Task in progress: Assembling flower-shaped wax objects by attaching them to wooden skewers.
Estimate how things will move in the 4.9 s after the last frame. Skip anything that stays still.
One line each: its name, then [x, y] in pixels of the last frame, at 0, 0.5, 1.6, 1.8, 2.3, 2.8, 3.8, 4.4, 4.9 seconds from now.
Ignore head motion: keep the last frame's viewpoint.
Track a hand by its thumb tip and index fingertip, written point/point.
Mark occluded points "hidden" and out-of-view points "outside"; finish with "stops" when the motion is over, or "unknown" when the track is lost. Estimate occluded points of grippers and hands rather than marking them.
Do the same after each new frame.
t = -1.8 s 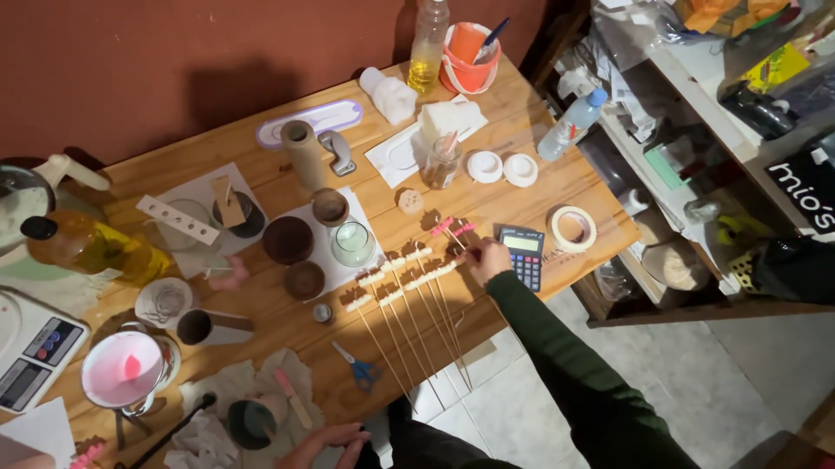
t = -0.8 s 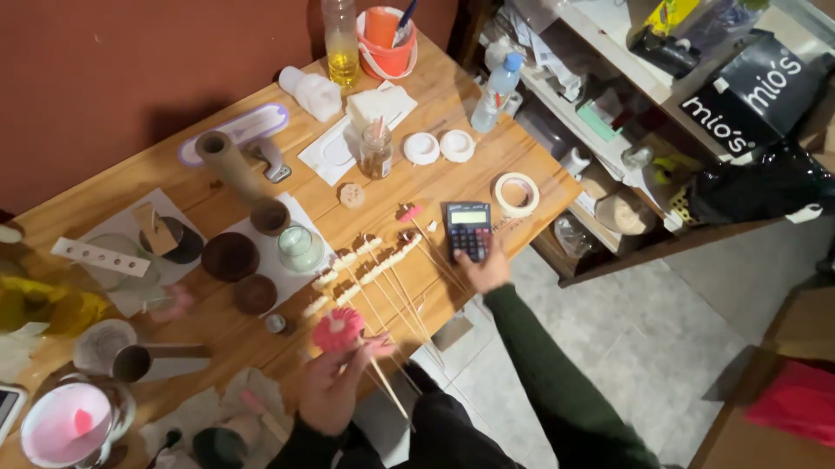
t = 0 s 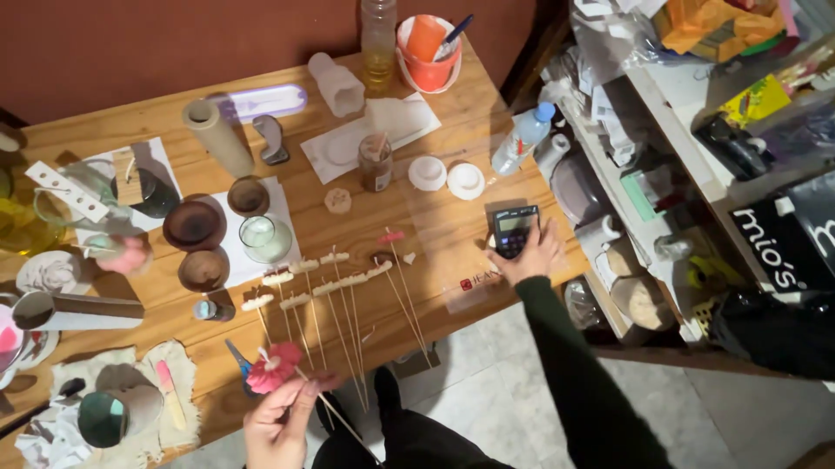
pink wax flower on a wooden skewer: [274, 369] [287, 369] [462, 244] [429, 246] [415, 256] [376, 233] stops
left hand: [315, 391]/[325, 378] [320, 397]/[333, 389] [349, 406]/[360, 376] [260, 444]/[267, 423] outside/[249, 454] outside outside outside outside
right hand: [485, 253]/[539, 216] [436, 258]/[440, 255] [466, 299]/[466, 298] [437, 295]/[441, 295] [422, 301]/[428, 299] [376, 322]/[374, 312] outside outside outside

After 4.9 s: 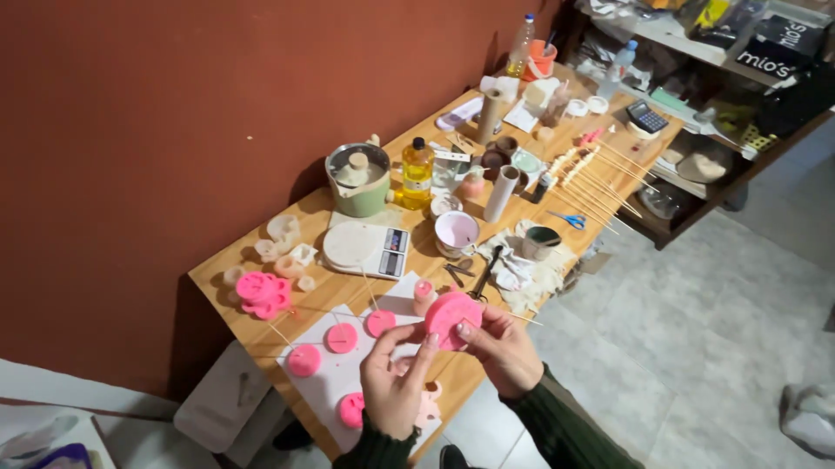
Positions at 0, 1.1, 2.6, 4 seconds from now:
round pink silicone flower mold with skewer: [454, 320] [493, 361] [499, 370] [482, 332]
left hand: [433, 343]/[426, 329] [471, 370]/[466, 365] [487, 380]/[469, 379] [476, 337]/[462, 349]
right hand: [465, 331]/[454, 314] [490, 366]/[478, 354] [497, 381]/[488, 365] [483, 344]/[468, 326]

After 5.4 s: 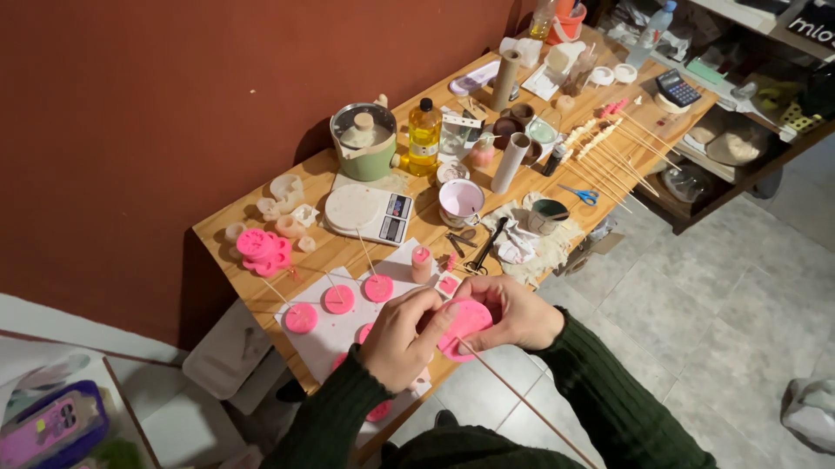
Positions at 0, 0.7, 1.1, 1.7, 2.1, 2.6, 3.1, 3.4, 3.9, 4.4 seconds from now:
round pink silicone flower mold with skewer: [462, 328] [467, 346] [461, 313] [469, 334] [467, 340] [442, 274] [451, 297] [453, 299] [460, 296] [467, 293]
left hand: [453, 310]/[433, 326] [449, 312]/[452, 334] [437, 299]/[439, 318] [459, 310]/[445, 325] [448, 310]/[459, 324] [427, 290]/[435, 292] [437, 301]/[437, 308] [426, 300]/[438, 309] [429, 302]/[444, 307] [442, 285]/[443, 290]
right hand: [468, 351]/[459, 320] [473, 348]/[465, 330] [470, 309]/[460, 303] [467, 339]/[461, 324] [474, 347]/[462, 329] [467, 305]/[442, 294] [449, 306]/[438, 294] [452, 307]/[441, 298] [459, 308]/[449, 293] [458, 305]/[452, 281]

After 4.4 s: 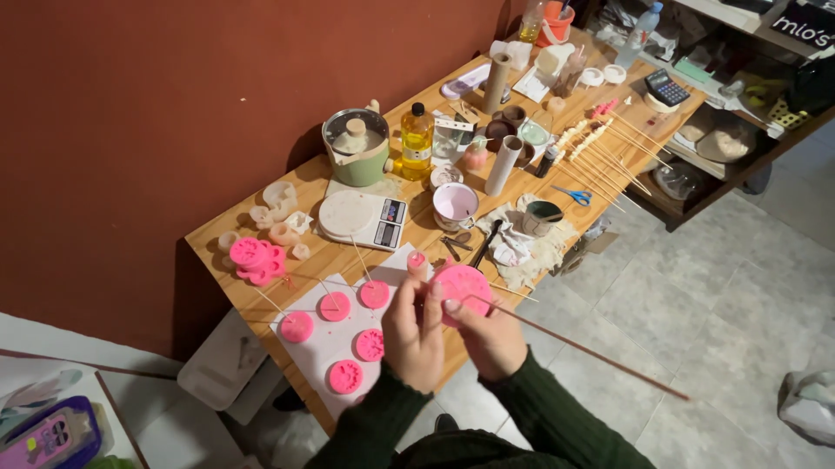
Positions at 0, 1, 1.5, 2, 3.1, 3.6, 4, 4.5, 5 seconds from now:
left hand: [435, 289]/[437, 293] [452, 295]/[439, 292] [436, 287]/[444, 291] [439, 292]/[445, 292] [427, 281]/[427, 271] [419, 300]/[407, 296] [416, 296]/[409, 291] [440, 293]/[433, 277] [432, 283]/[427, 277]
right hand: [452, 308]/[446, 284] [449, 330]/[460, 311] [458, 315]/[461, 291] [466, 310]/[463, 289] [461, 297]/[452, 286] [471, 289]/[467, 290] [471, 291]/[466, 288] [459, 285]/[458, 279] [455, 291]/[459, 280]

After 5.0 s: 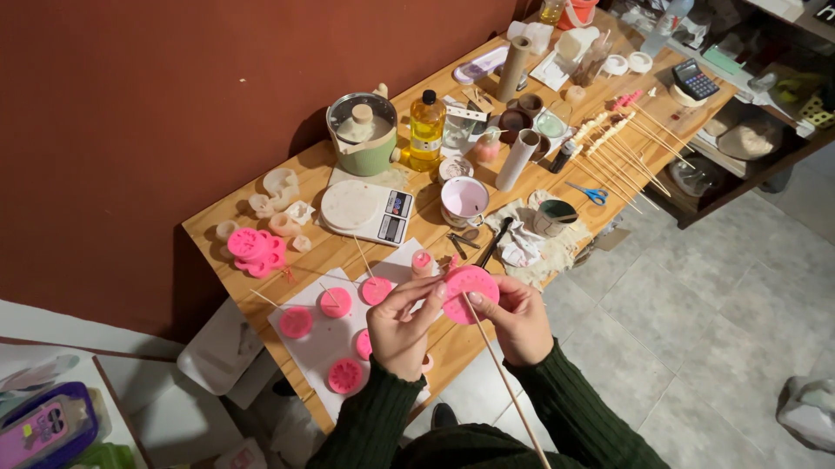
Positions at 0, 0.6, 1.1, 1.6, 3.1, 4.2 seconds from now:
round pink silicone flower mold with skewer: [468, 294] [494, 304] [486, 310] [481, 323] [479, 314] [471, 286]
left hand: [442, 290]/[436, 282] [423, 311]/[414, 307] [456, 287]/[460, 303] [460, 292]/[466, 307] [453, 295]/[464, 299] [454, 280]/[448, 276]
right hand: [464, 297]/[469, 285] [493, 300]/[496, 299] [485, 304]/[484, 297] [485, 330]/[484, 307] [488, 308]/[475, 297] [472, 297]/[469, 285]

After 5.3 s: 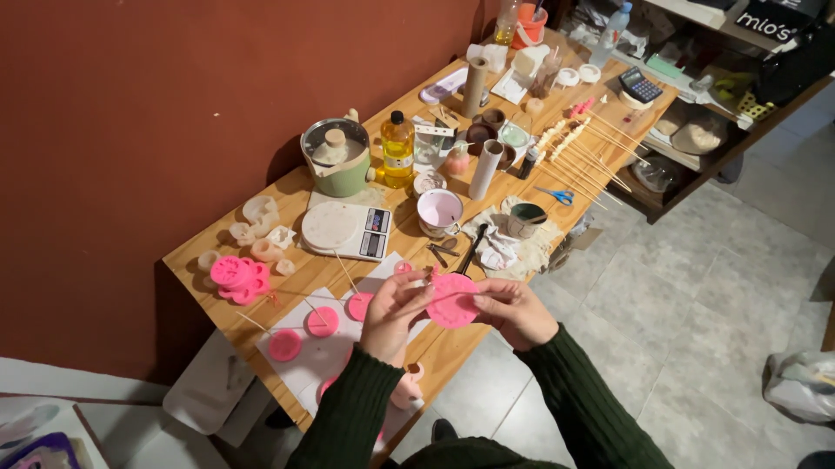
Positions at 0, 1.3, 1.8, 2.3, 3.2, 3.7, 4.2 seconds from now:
round pink silicone flower mold with skewer: [453, 300] [440, 294] [439, 295] [438, 297] [441, 301] [440, 271] [439, 285]
left hand: [435, 288]/[421, 273] [415, 297]/[416, 289] [415, 293]/[414, 292] [417, 293]/[418, 292] [417, 272]/[426, 278] [427, 284]/[422, 267] [427, 277]/[433, 282]
right hand: [472, 299]/[466, 294] [431, 320]/[458, 277] [429, 319]/[460, 280] [433, 316]/[459, 289] [452, 323]/[448, 256] [435, 299]/[457, 254] [422, 312]/[455, 259]

